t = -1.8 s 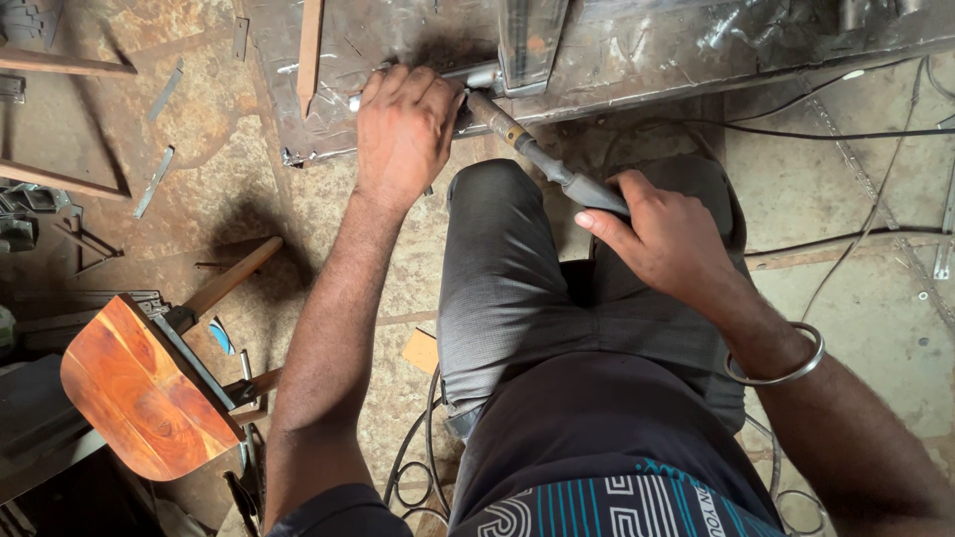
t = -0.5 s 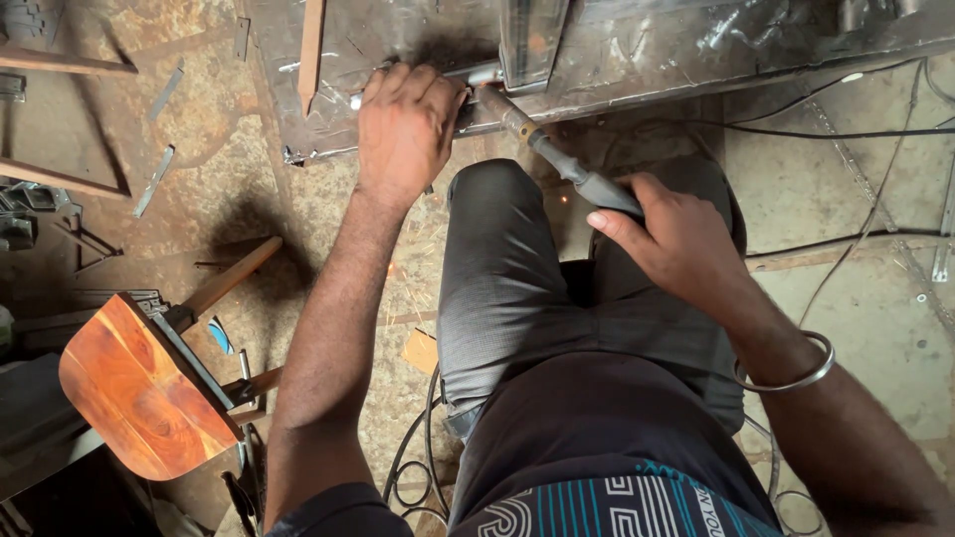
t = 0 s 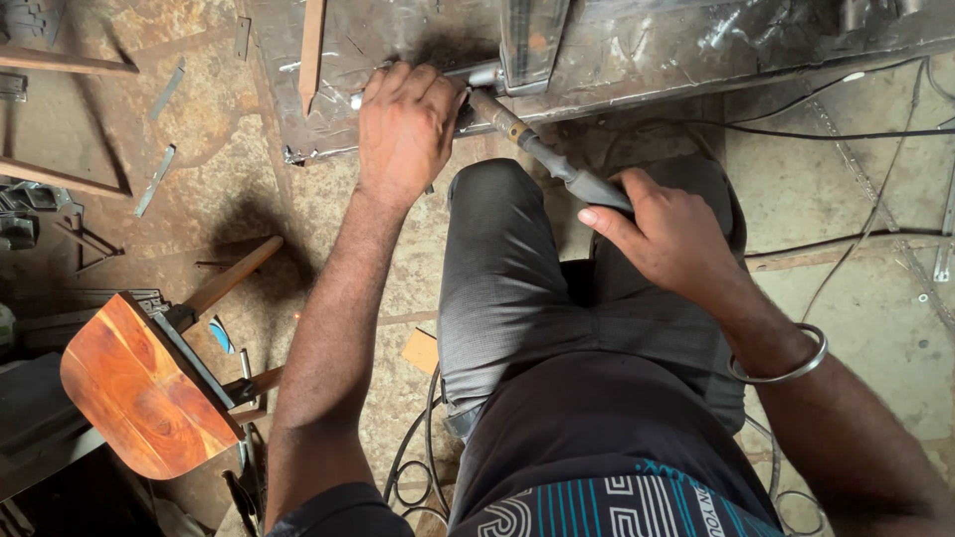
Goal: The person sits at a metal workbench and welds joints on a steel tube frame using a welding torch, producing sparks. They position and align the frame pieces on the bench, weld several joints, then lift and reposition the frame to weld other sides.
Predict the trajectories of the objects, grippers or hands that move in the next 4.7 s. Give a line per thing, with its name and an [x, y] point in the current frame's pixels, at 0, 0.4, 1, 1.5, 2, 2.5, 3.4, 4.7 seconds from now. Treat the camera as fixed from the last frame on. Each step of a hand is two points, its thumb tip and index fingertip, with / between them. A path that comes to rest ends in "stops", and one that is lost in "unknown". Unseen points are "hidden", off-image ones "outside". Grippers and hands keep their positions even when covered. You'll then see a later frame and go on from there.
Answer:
welding torch: [569, 175] [569, 175] [571, 176] [584, 187] [586, 190] [611, 196] [534, 217] [534, 215]
left hand: [459, 96]/[450, 89] [453, 103]/[451, 86] [449, 113]/[450, 82] [457, 101]/[453, 86] [459, 93]/[448, 87] [427, 99]/[412, 85] [551, 255]/[571, 269] [548, 250]/[572, 272]
right hand: [586, 217]/[619, 204] [586, 215]/[619, 200] [589, 215]/[632, 207] [604, 230]/[629, 203] [607, 236]/[634, 209] [641, 244]/[655, 204] [571, 269]/[598, 226] [563, 265]/[596, 226]

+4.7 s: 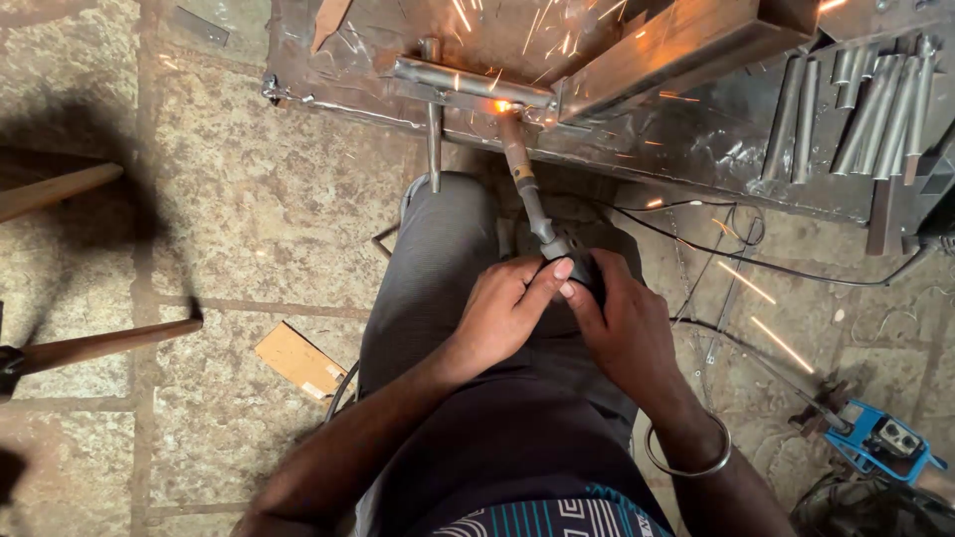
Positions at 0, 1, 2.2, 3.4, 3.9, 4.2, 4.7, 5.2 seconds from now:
welding torch: [543, 228] [545, 227] [541, 223] [605, 280] [743, 299] [714, 286] [719, 252] [740, 241]
left hand: [566, 265]/[559, 290] [567, 262]/[560, 287] [562, 259]/[556, 280] [536, 278]/[533, 290] [535, 282]/[532, 298] [521, 287]/[518, 300] [550, 290]/[537, 299] [524, 275]/[511, 289]
right hand: [563, 282]/[589, 254] [565, 279]/[589, 253] [561, 277]/[583, 249] [631, 326]/[645, 293] [728, 319]/[700, 323] [710, 295]/[691, 306] [728, 250]/[715, 248] [719, 251]/[731, 253]

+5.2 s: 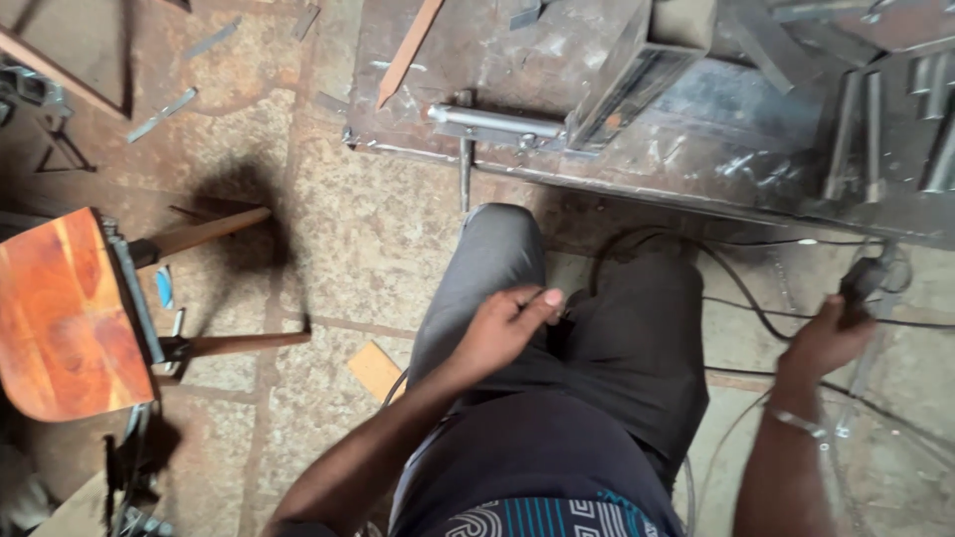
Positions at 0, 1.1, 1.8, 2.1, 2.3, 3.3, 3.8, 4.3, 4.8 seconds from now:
short steel pin: [617, 85] [617, 85] [617, 85] [617, 85] hidden hidden [431, 125] [477, 232] [436, 155]
left hand: [556, 297]/[553, 315] [520, 261]/[531, 279] [493, 260]/[505, 277] [486, 255]/[498, 272] [477, 253]/[490, 269] [531, 61]/[531, 60] [418, 125]/[429, 132] [440, 224]/[466, 210] [404, 164]/[407, 154]
right hand: [837, 296]/[856, 299] [753, 271]/[777, 261] [763, 225]/[784, 215] [820, 192]/[844, 189] [818, 190]/[843, 183] [759, 340]/[776, 329] [619, 298]/[627, 271] [458, 233]/[454, 221] [447, 151]/[449, 143]

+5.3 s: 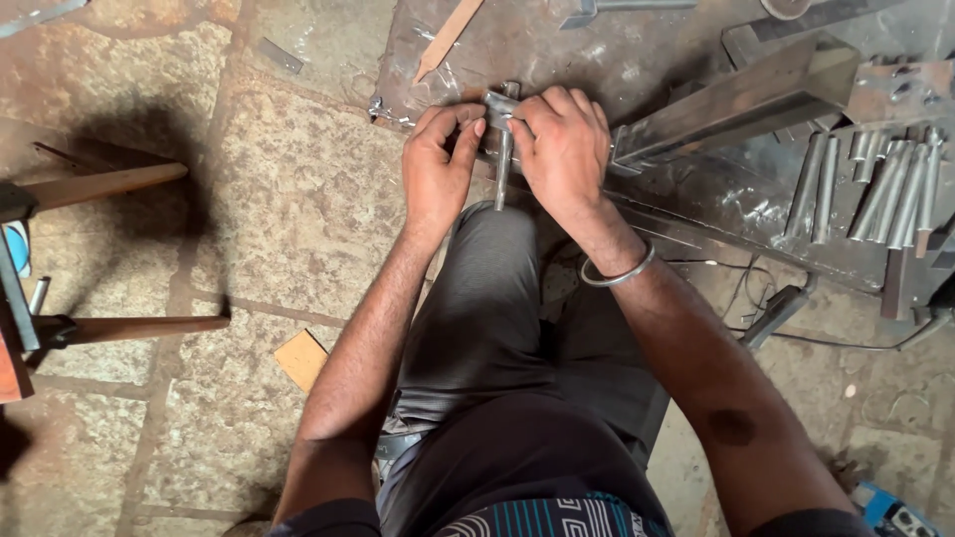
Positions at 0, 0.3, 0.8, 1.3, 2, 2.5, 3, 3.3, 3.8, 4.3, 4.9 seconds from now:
welding torch: [780, 309] [780, 309] [780, 309] [780, 309] [780, 309] [773, 305] [766, 306] [766, 303] [762, 325] [744, 379] [670, 276]
short steel pin: [486, 119] [488, 116] [494, 112] [502, 112] [496, 113] [505, 123] [501, 123] [502, 120] stops
left hand: [481, 124]/[479, 111] [483, 121]/[481, 111] [487, 116]/[486, 102] [496, 116]/[495, 103] [503, 114]/[494, 107] [505, 122]/[506, 114] [503, 125]/[497, 114] [506, 122]/[498, 112] [504, 122]/[495, 112] [508, 126]/[507, 114] [507, 119]/[502, 108]
right hand: [510, 124]/[521, 117] [508, 121]/[519, 115] [507, 117]/[519, 111] [511, 119]/[521, 108] [759, 349]/[764, 346] [760, 327]/[769, 323] [753, 313]/[761, 312] [747, 307]/[751, 305] [735, 330]/[740, 331] [705, 390]/[710, 390] [672, 320]/[679, 295]

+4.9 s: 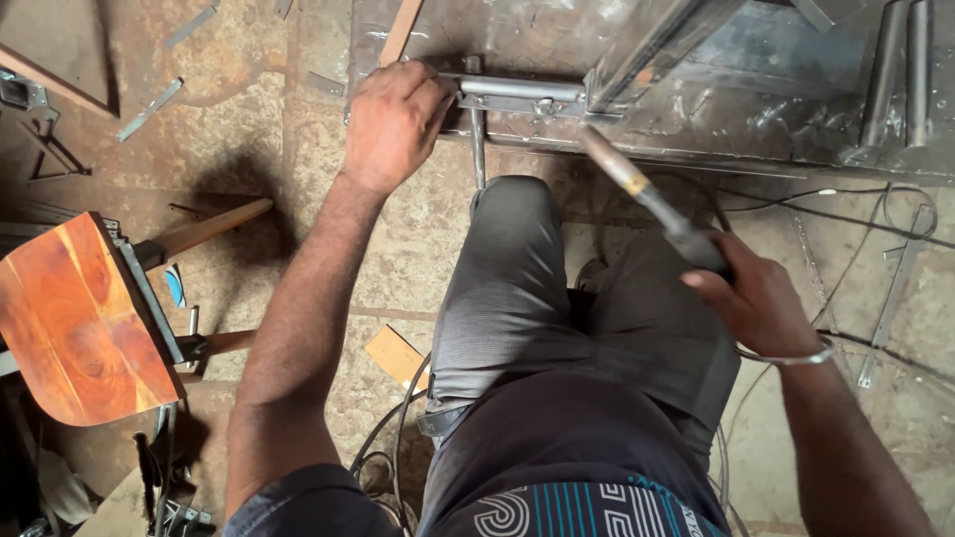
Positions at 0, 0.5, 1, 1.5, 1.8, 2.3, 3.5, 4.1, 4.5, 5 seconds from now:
welding torch: [671, 224] [624, 237] [606, 213] [562, 190] [559, 189] [553, 184] stops
right hand: [688, 274]/[704, 245] [642, 282]/[661, 244] [627, 260]/[644, 234] [584, 234]/[616, 210] [579, 232]/[612, 208] [571, 226]/[609, 211] stops

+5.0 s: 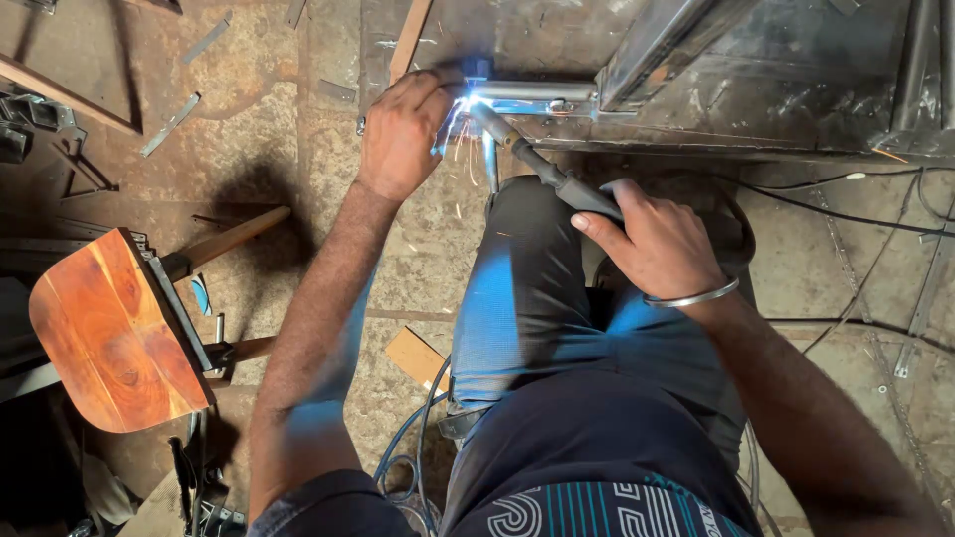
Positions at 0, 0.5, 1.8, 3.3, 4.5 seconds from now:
welding torch: [558, 180] [611, 223] [594, 214] [520, 215] [523, 213]
left hand: [452, 106]/[453, 100] [458, 106]/[457, 97] [505, 212]/[511, 223] [537, 238]/[561, 267] [542, 236]/[565, 269]
right hand: [579, 223]/[621, 208] [635, 269]/[660, 245] [626, 264]/[639, 243] [543, 265]/[582, 224] [548, 263]/[586, 219]

